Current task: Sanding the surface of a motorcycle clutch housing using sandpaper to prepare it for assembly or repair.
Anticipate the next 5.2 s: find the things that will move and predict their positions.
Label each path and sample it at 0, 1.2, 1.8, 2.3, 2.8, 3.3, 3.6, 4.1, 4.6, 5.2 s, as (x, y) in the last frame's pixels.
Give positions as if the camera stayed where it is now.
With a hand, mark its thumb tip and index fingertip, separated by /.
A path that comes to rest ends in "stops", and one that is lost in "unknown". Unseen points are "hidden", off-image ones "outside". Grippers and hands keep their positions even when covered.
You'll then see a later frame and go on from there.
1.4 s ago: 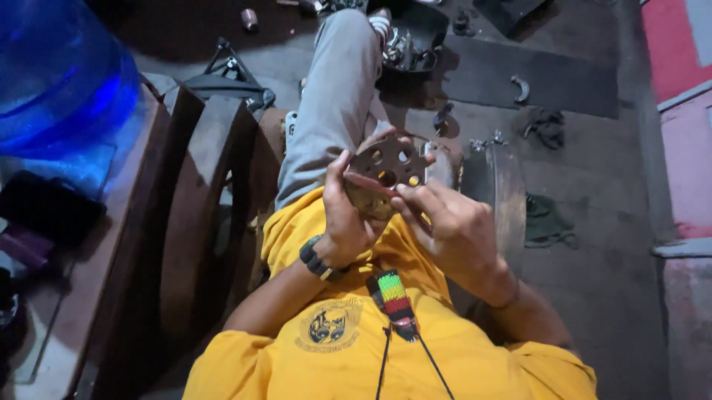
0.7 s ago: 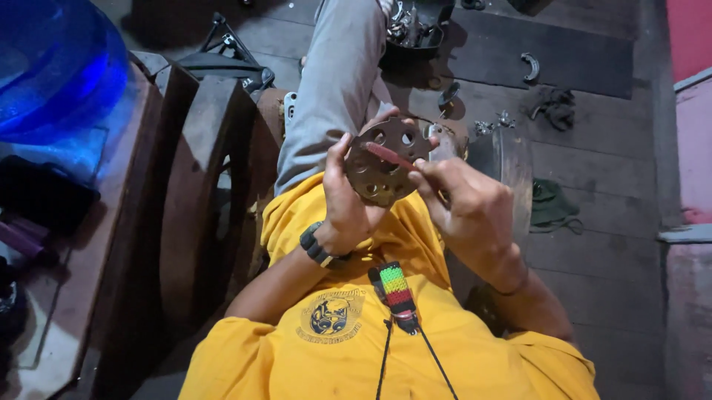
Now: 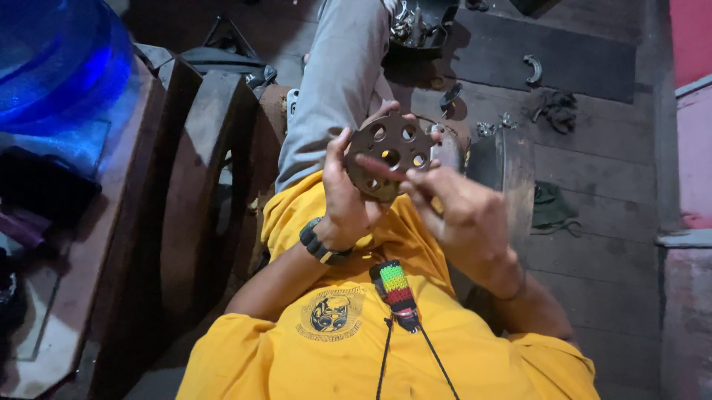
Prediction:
round perforated metal clutch plate: (389, 158) (389, 155) (389, 156) (391, 162) (393, 159) (403, 168) (404, 166) (402, 172) stops
red toothbrush-like brush: (408, 180) (431, 160) (439, 155) (429, 168) (444, 173) (484, 154) (480, 158) (482, 154) (478, 156) (475, 159)
left hand: (347, 126)/(392, 101) (349, 113)/(388, 122) (349, 121)/(394, 108) (345, 118)/(389, 119) (351, 120)/(391, 124) (367, 139)/(409, 115) (374, 143)/(408, 113) (377, 140)/(411, 136) (387, 128)/(420, 130) (378, 143)/(407, 142)
right hand: (410, 183)/(416, 182) (424, 170)/(433, 171) (429, 167)/(440, 168) (421, 173)/(431, 173) (424, 171)/(435, 167) (451, 142)/(466, 149) (471, 136)/(474, 139) (463, 140)/(469, 140) (460, 137)/(462, 130) (461, 140)/(463, 130)

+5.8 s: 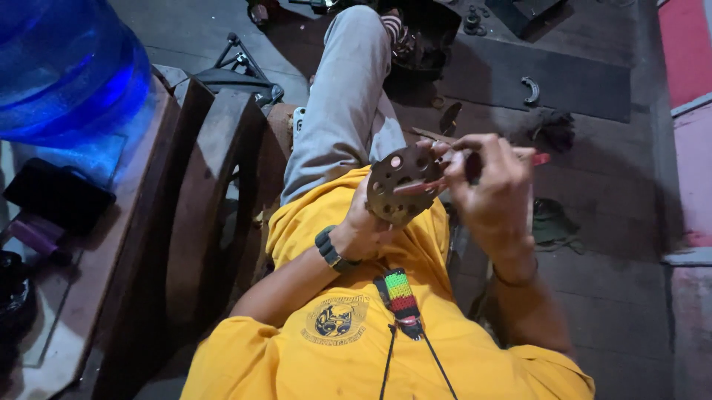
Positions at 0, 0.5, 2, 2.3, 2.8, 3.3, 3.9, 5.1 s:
red toothbrush-like brush: (471, 174) (479, 168) (483, 165) (483, 167) (487, 166) (491, 164) (494, 160) (482, 170)
left hand: (389, 141)/(425, 140) (390, 146)/(424, 142) (391, 150)/(424, 138) (394, 147)/(427, 140) (378, 140)/(427, 135) (391, 150)/(425, 141) (390, 158)/(419, 155) (391, 150)/(420, 147)
right hand: (463, 152)/(462, 141) (466, 149)/(466, 138) (466, 145)/(467, 138) (466, 149)/(468, 141) (473, 147)/(472, 136) (478, 147)/(476, 135) (479, 143)/(478, 133) (470, 147)/(469, 136)

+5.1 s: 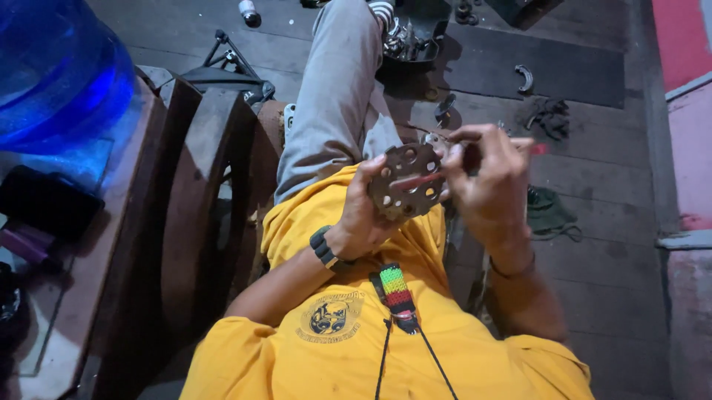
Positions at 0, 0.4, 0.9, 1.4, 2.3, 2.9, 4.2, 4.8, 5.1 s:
round perforated metal clutch plate: (406, 181) (400, 178) (401, 178) (374, 158) (372, 162) (380, 164) stops
red toothbrush-like brush: (468, 168) (483, 158) (478, 157) (435, 156) (414, 162) (402, 175) (401, 175) (418, 162) (418, 163)
left hand: (378, 150)/(408, 147) (375, 138)/(410, 134) (372, 144)/(407, 135) (335, 134)/(361, 123) (331, 131)/(365, 123) (340, 131)/(370, 133) (338, 143)/(368, 142) stops
right hand: (456, 145)/(454, 134) (465, 144)/(464, 134) (459, 136)/(461, 129) (435, 169)/(435, 151) (408, 179)/(409, 169) (406, 184)/(407, 171) (404, 188)/(403, 173) (411, 179)/(411, 166) (411, 178)/(414, 166)

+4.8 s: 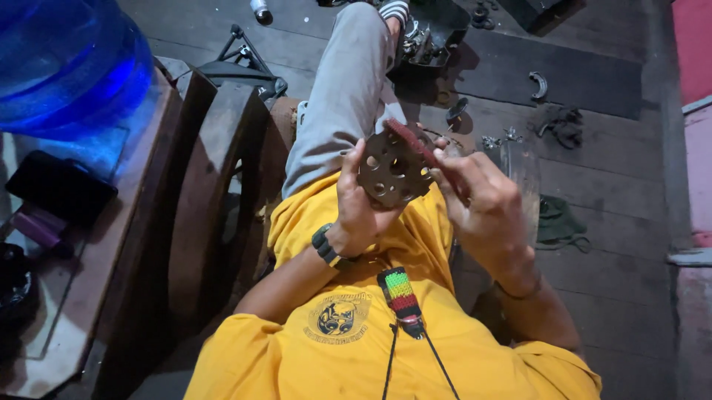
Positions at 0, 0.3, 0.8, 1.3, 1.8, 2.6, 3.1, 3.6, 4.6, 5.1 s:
red toothbrush-like brush: (436, 162) (436, 163) (437, 163) (434, 170) (430, 167) (420, 179) (420, 174) (420, 181) (411, 186) (415, 186)
right hand: (428, 180)/(429, 166) (428, 179)/(432, 166) (429, 180)/(432, 167) (428, 183)/(429, 172) (429, 187)/(428, 173) (425, 189)/(424, 175) (421, 188)/(421, 176) (427, 192)/(424, 181) (420, 194)/(416, 185) (427, 195)/(422, 185)

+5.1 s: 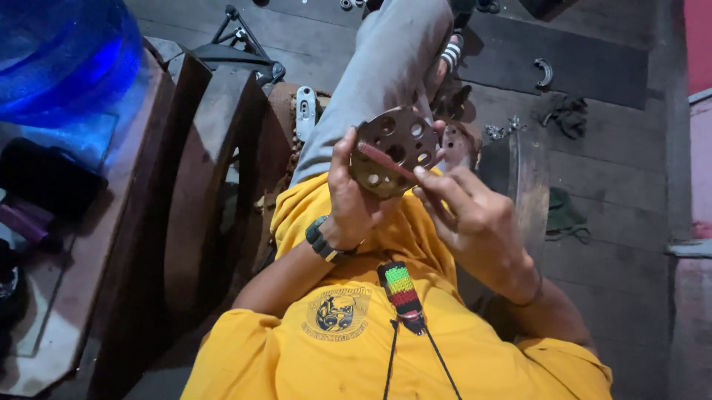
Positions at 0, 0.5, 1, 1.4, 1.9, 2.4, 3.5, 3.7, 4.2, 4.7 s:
round perforated metal clutch plate: (394, 153) (401, 160) (404, 165) (402, 161) (409, 169) (405, 159) (408, 163) (397, 156) (394, 155) (405, 162)
red toothbrush-like brush: (415, 178) (418, 174) (424, 171) (424, 169) (420, 176) (428, 169) (419, 162) (421, 172) (453, 163) (415, 164)
left hand: (351, 124)/(384, 123) (354, 134)/(386, 133) (360, 136)/(389, 137) (362, 135)/(388, 134) (369, 141)/(401, 118) (362, 130)/(393, 114) (369, 136)/(396, 116) (358, 128)/(385, 109) (354, 125)/(398, 102) (368, 137)/(409, 114)
right hand: (427, 187)/(422, 177) (427, 185)/(423, 173) (425, 186)/(426, 173) (426, 187)/(428, 173) (418, 191)/(420, 178) (426, 188)/(431, 176) (416, 182)/(420, 168) (421, 192)/(425, 178) (454, 184)/(458, 158) (427, 185)/(429, 161)

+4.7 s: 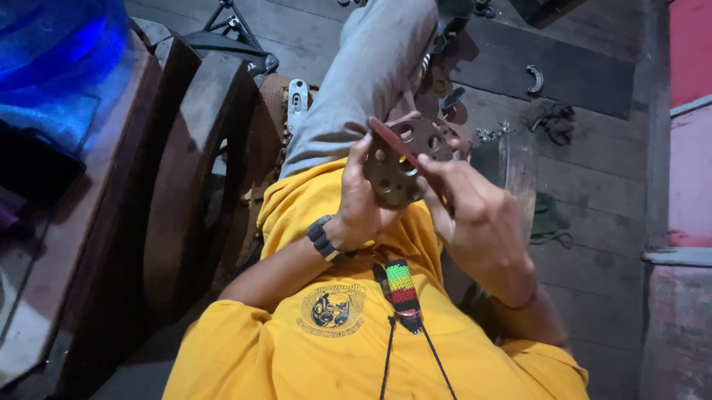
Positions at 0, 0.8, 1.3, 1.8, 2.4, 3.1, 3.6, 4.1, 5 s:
round perforated metal clutch plate: (406, 162) (391, 156) (389, 155) (389, 155) (392, 157) (391, 161) (389, 157) stops
red toothbrush-like brush: (416, 164) (417, 175) (421, 164) (422, 165) (410, 179) (425, 166) (420, 168) (416, 164) (428, 160)
left hand: (370, 135)/(412, 114) (353, 123)/(385, 99) (350, 126)/(382, 102) (348, 124)/(381, 101) (348, 125)/(381, 103) (348, 123)/(381, 108) (345, 121)/(378, 110) (348, 112)/(384, 104) (349, 118)/(382, 98)
right hand: (426, 186)/(430, 162) (425, 190)/(423, 174) (419, 189)/(417, 174) (420, 188)/(419, 178) (418, 192)/(413, 178) (425, 191)/(424, 178) (420, 190)/(418, 173) (421, 185)/(419, 170) (427, 182)/(425, 166)

